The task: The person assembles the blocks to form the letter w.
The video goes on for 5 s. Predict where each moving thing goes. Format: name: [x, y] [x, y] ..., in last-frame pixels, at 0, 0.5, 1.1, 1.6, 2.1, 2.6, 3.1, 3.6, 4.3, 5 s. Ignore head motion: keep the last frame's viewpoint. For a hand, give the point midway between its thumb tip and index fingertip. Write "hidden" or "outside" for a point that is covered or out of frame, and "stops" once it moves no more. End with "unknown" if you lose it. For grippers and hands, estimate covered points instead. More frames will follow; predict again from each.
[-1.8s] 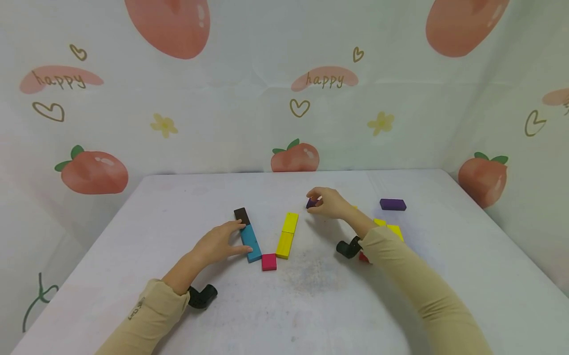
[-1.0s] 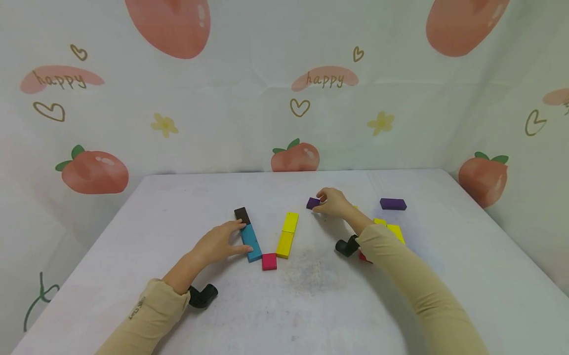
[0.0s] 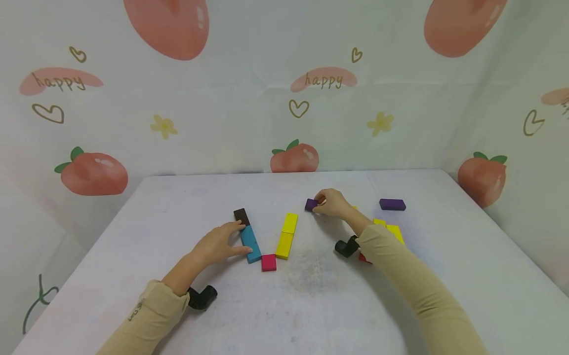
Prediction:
right hand: [312, 207] [309, 209] [305, 211] [305, 212] [304, 212] [304, 213] [303, 213] [303, 211] [331, 203] [344, 211]

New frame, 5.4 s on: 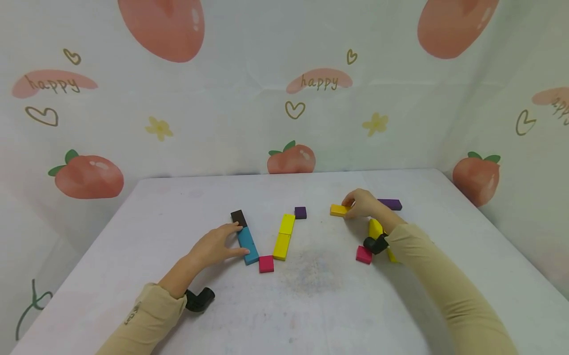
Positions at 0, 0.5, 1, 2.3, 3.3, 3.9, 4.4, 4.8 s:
orange rectangular block: [340, 211] [335, 208] [326, 213] [317, 222] stops
right hand: [342, 212] [335, 211] [329, 217] [319, 227] [317, 224] [319, 220] [318, 225] [318, 225]

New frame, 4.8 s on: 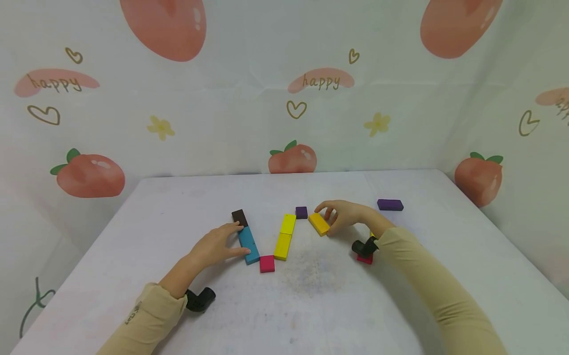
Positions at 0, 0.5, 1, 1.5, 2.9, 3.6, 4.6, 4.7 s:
short yellow rectangular block: [373, 235] [373, 235] [373, 235] [373, 235] [377, 230] [376, 229] [363, 227] [361, 228]
right hand: [319, 225] [318, 225] [318, 224] [331, 222] [375, 230] [375, 229] [362, 229] [359, 229]

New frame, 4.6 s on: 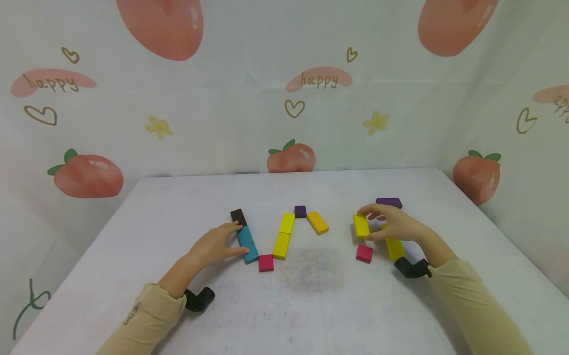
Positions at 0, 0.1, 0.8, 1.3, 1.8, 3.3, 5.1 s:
short yellow rectangular block: [361, 226] [359, 227] [345, 234] [338, 238] [334, 241] stops
right hand: [360, 227] [358, 228] [343, 236] [338, 240] [334, 242] stops

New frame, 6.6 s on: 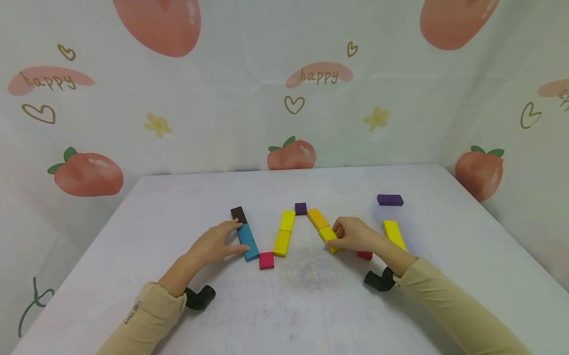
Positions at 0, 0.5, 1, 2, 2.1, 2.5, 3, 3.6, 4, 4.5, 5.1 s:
red square block: [365, 254] [365, 254] [365, 254] [365, 254] [365, 254] [365, 254] [365, 251] [365, 251] [359, 250] [353, 251] [353, 252]
right hand: [328, 240] [328, 240] [329, 240] [341, 231] [345, 233] [356, 244] [362, 255] [362, 255] [358, 255] [353, 255] [351, 256]

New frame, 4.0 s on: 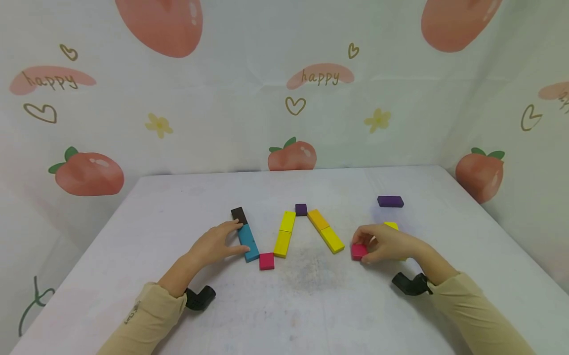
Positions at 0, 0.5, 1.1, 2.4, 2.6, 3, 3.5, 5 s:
right hand: [358, 256] [353, 257] [352, 257] [352, 257] [352, 257] [351, 256] [370, 243] [391, 243]

